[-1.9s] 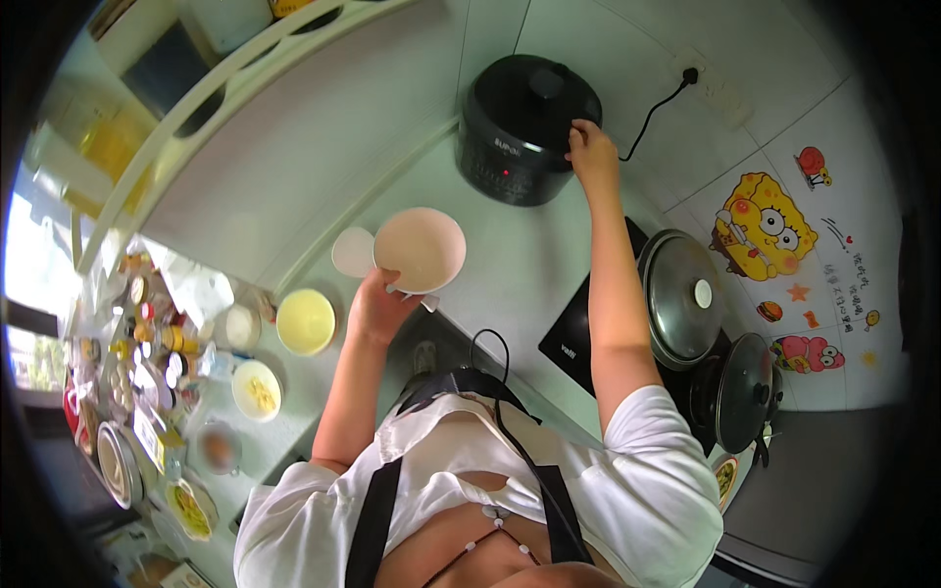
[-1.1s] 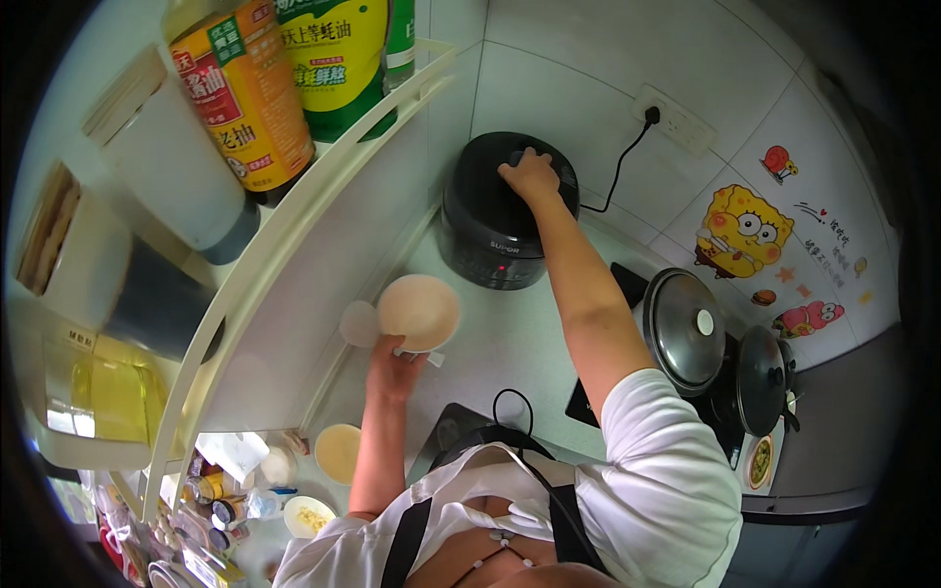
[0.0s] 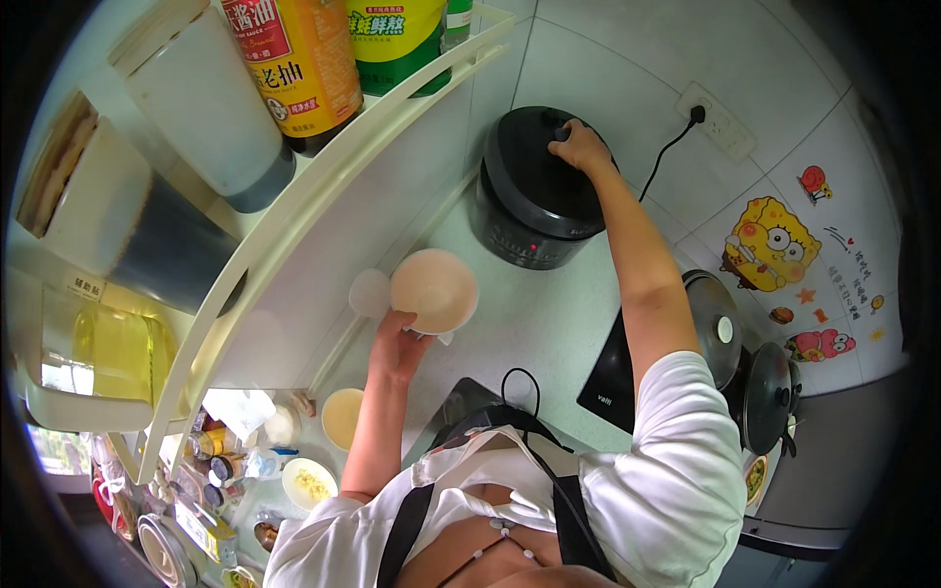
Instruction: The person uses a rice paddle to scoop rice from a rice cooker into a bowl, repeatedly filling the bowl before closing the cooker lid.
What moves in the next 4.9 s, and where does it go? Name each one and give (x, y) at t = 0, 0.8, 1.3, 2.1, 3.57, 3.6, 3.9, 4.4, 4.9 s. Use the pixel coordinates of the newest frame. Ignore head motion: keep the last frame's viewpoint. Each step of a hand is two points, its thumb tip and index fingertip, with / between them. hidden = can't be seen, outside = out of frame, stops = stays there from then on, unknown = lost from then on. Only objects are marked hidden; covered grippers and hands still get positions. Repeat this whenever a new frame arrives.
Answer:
pale pink bowl: (434, 291) (443, 299) (441, 403) (418, 393) (529, 296) (528, 292) (483, 244) (459, 223) (457, 223)
white rice paddle: (375, 297) (381, 309) (377, 428) (347, 413) (465, 265) (497, 231) (568, 186) (546, 184) (537, 194)
black rice cooker lid: (551, 166) (606, 172) (595, 280) (509, 338) (493, 323) stops
left hand: (410, 314)/(413, 293) (417, 323)/(422, 301) (425, 441)/(415, 395) (397, 432)/(391, 385) (497, 316)/(520, 286) (496, 312)/(518, 283) (463, 263)/(464, 250) (446, 240)/(437, 225) (443, 239)/(438, 226)
right hand: (551, 148)/(567, 129) (626, 141)/(645, 121) (619, 264)/(627, 221) (508, 341)/(494, 314) (547, 316)/(541, 319) (553, 309)/(547, 311) (585, 200)/(592, 198) (563, 183)/(566, 181) (547, 193)/(553, 199)

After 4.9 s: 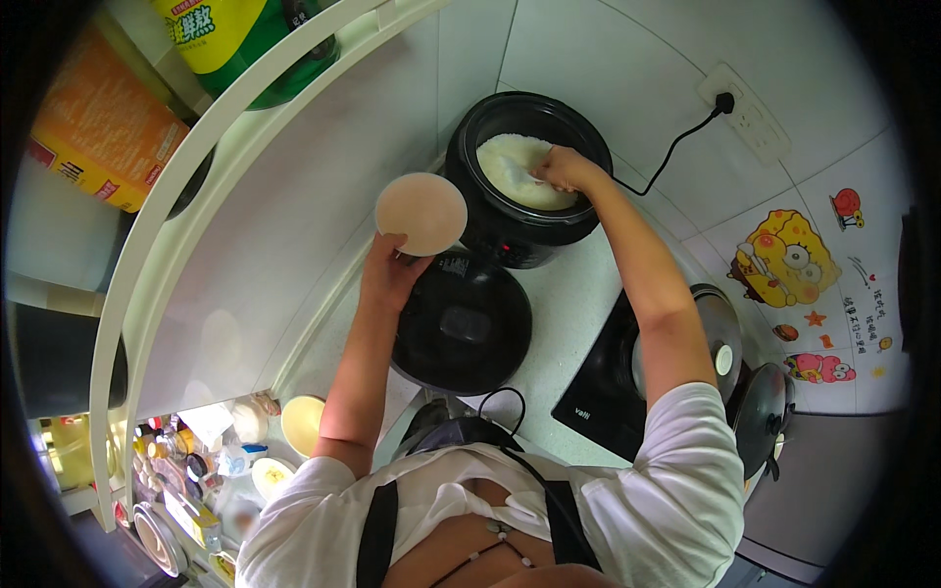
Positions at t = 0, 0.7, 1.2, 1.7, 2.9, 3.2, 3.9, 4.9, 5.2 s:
pale pink bowl: (421, 213) (433, 212) (435, 218) (452, 199) (439, 210) (429, 221) (431, 219) (443, 209) (454, 210)
white rice paddle: (522, 175) (520, 173) (522, 171) (562, 154) (559, 161) (533, 180) (540, 186) (535, 179) (558, 156)
left hand: (401, 234)/(400, 215) (409, 233)/(412, 217) (413, 237)/(415, 221) (427, 217)/(427, 197) (415, 229)/(415, 214) (407, 237)/(406, 225) (410, 238)/(408, 218) (421, 225)/(419, 213) (433, 226)/(427, 207)
right hand: (533, 175)/(541, 181) (532, 169)/(532, 185) (535, 171)/(536, 185) (587, 166)/(584, 182) (587, 172)/(595, 174) (550, 176)/(565, 176) (538, 182)/(560, 194) (555, 177)/(564, 199) (586, 165)/(593, 194)

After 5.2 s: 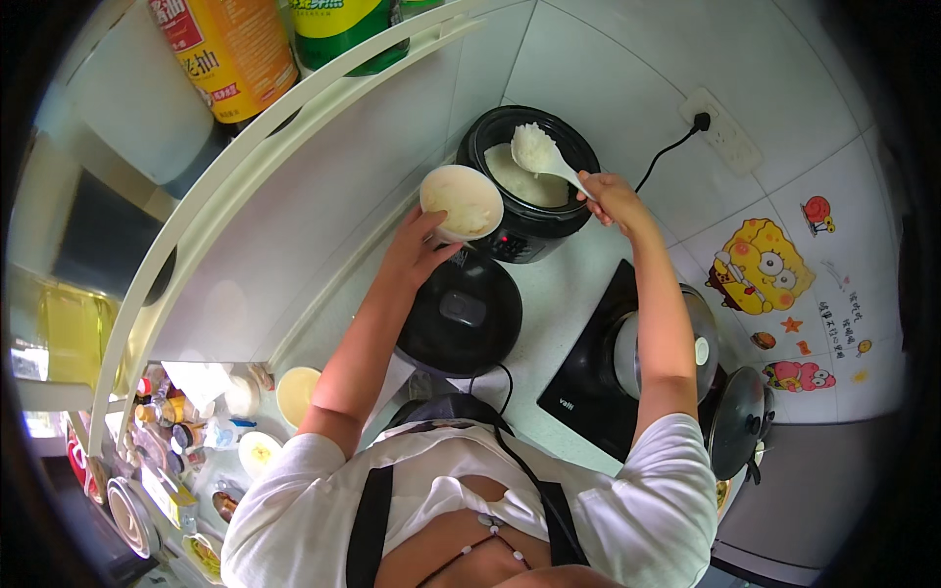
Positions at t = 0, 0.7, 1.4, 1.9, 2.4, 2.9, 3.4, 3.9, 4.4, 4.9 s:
white rice paddle: (554, 163) (503, 197) (516, 173) (493, 214) (496, 194) (497, 195) (494, 199) (548, 169) (528, 169) (515, 161)
right hand: (578, 171)/(583, 197) (531, 226)/(551, 227) (557, 225)/(573, 226) (541, 248)/(561, 250) (545, 222)/(562, 232) (542, 219)/(555, 227) (536, 217)/(548, 234) (564, 175)/(564, 175) (537, 170)/(538, 175) (524, 165)/(525, 174)

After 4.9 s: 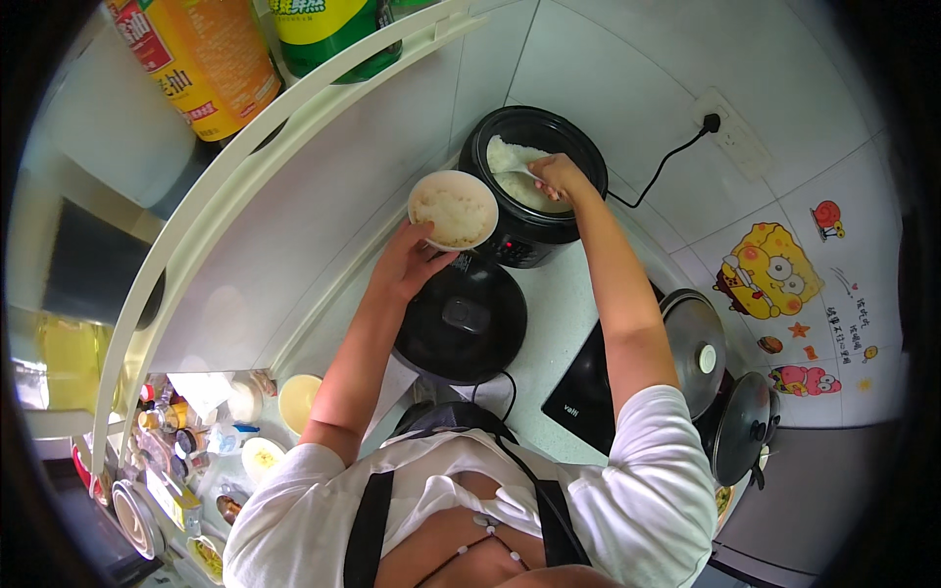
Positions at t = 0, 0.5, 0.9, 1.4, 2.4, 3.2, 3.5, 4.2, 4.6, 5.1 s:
pale pink bowl: (453, 210) (468, 212) (473, 216) (475, 220) (465, 217) (476, 217) (479, 218) (472, 220) (459, 220) (457, 221)
white rice paddle: (519, 162) (553, 178) (508, 208) (517, 196) (523, 203) (511, 211) (516, 200) (487, 239) (556, 181) (533, 186)
left hand: (431, 224)/(430, 209) (445, 223)/(444, 209) (456, 231)/(444, 206) (453, 239)/(444, 208) (444, 235)/(440, 214) (459, 238)/(450, 209) (459, 236)/(454, 206) (453, 241)/(446, 214) (440, 239)/(435, 214) (436, 240)/(431, 215)
right hand: (529, 166)/(530, 175) (582, 201)/(574, 192) (543, 257)/(530, 230) (564, 246)/(555, 217) (558, 259)/(551, 234) (553, 253)/(546, 234) (555, 247)/(550, 224) (532, 278)/(523, 257) (589, 212)/(579, 205) (563, 204)/(560, 208)

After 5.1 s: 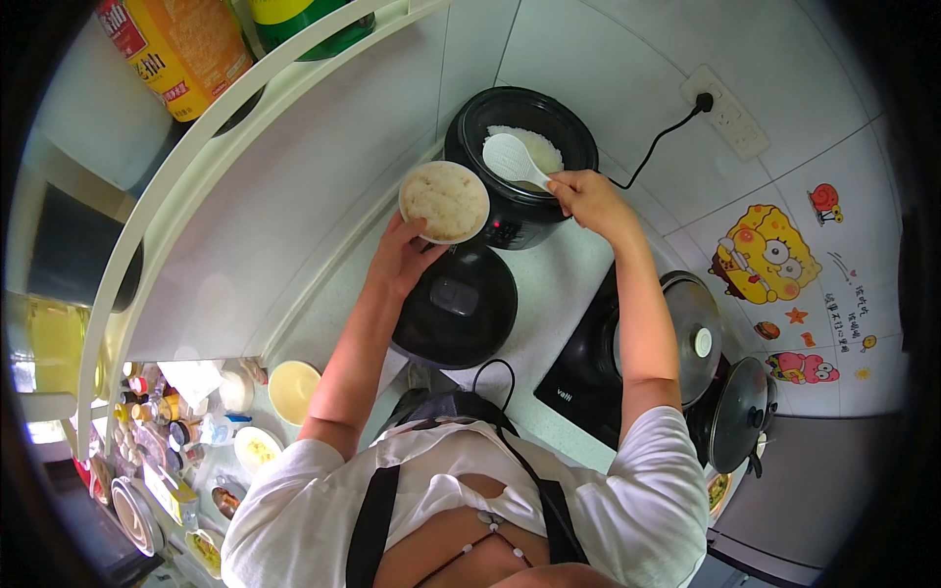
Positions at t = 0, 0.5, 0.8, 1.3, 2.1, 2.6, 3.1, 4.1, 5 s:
pale pink bowl: (444, 203) (441, 204) (437, 207) (437, 203) (460, 199) (452, 226) (412, 283) (331, 509) (261, 478)
white rice paddle: (520, 166) (523, 151) (509, 156) (512, 157) (508, 170) (507, 209) (468, 270) (344, 475) (281, 493)
left hand: (422, 222)/(418, 198) (419, 223)/(417, 201) (415, 225)/(415, 204) (415, 221)/(414, 200) (436, 213)/(437, 202) (427, 243)/(428, 221) (391, 304)/(396, 276) (328, 519)/(317, 488) (267, 492)/(256, 475)
right hand: (552, 184)/(549, 189) (538, 161)/(541, 160) (517, 165)/(523, 166) (523, 157)/(518, 164) (551, 199)/(542, 178) (550, 265)/(543, 231) (528, 308)/(507, 282) (391, 489)/(381, 470) (317, 508)/(312, 491)

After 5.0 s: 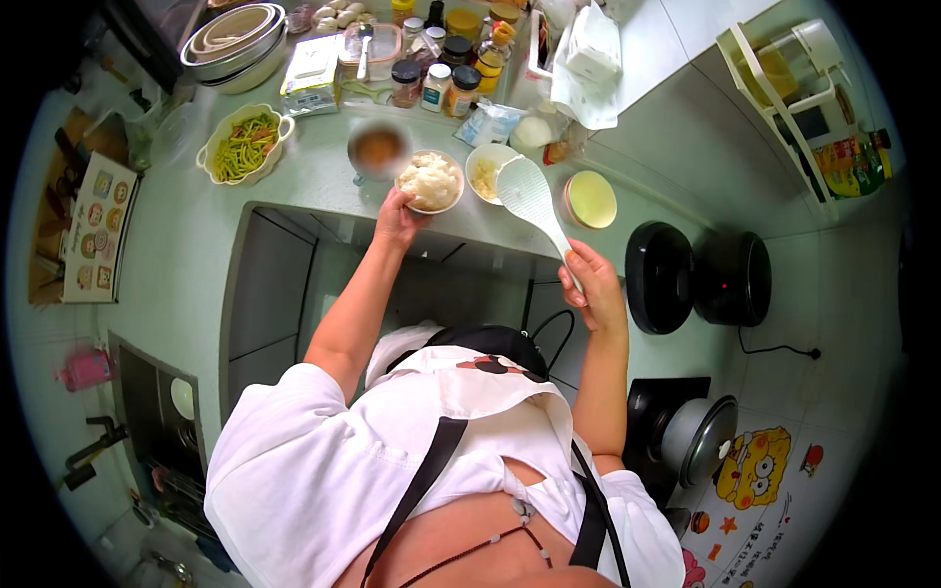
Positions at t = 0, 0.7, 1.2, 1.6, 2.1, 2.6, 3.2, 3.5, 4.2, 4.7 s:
white rice paddle: (538, 210) (589, 226) (641, 241) (666, 262) (694, 276) (754, 302) (743, 296) (736, 294) (731, 286) (728, 275)
yellow bowl: (591, 198) (591, 198) (591, 198) (572, 197) (576, 184) (686, 213) (720, 229) (717, 225) (710, 231) (709, 233)
left hand: (411, 194)/(412, 176) (453, 220)/(454, 225) (536, 200)/(539, 194) (548, 193)/(532, 189) (546, 168)/(549, 157) (666, 209)/(666, 210) (713, 222)/(713, 227) (710, 222)/(708, 223) (704, 225)/(700, 227) (704, 225)/(700, 227)
right hand: (568, 253)/(556, 242) (610, 271)/(597, 260) (654, 286)/(640, 276) (674, 301)/(662, 290) (697, 312)/(686, 296) (745, 323)/(741, 314) (751, 309)/(751, 313) (742, 303)/(741, 306) (732, 288)/(733, 292) (732, 279)/(729, 284)

